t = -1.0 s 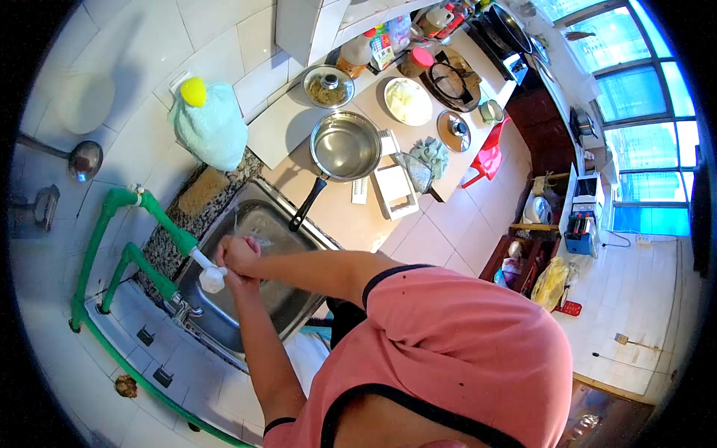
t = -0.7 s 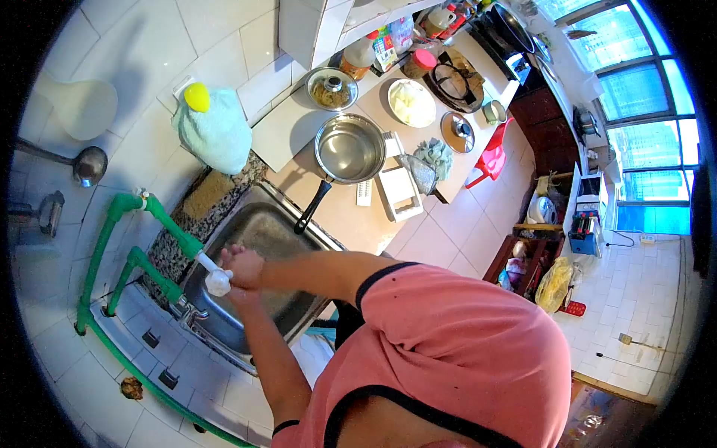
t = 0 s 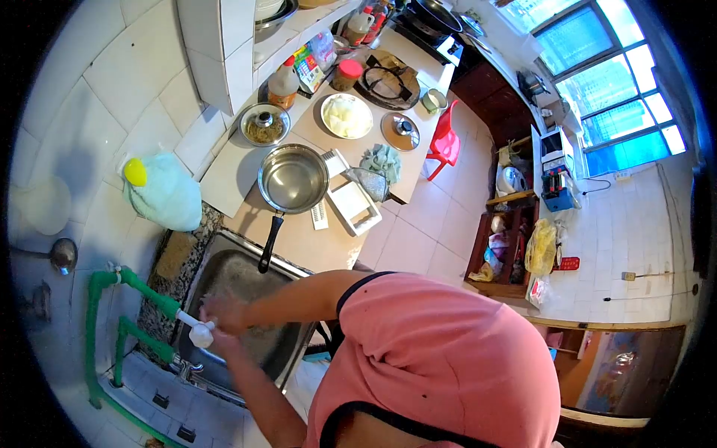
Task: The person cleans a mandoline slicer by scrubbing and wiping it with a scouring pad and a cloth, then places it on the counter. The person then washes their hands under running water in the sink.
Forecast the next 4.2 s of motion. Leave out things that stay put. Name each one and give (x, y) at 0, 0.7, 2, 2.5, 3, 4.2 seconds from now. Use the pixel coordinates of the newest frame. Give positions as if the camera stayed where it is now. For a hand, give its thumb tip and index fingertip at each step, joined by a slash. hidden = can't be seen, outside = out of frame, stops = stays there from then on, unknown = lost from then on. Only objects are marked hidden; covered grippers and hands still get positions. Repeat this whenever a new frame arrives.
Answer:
left hand: (204, 304)/(213, 292) (205, 319)/(207, 310) (200, 319)/(209, 306) (198, 321)/(207, 307) (199, 318)/(203, 303) (208, 339)/(183, 333)
right hand: (214, 311)/(211, 305) (200, 320)/(201, 316) (209, 322)/(209, 314) (212, 325)/(210, 324) (207, 319)/(208, 324) (387, 157)/(386, 148)

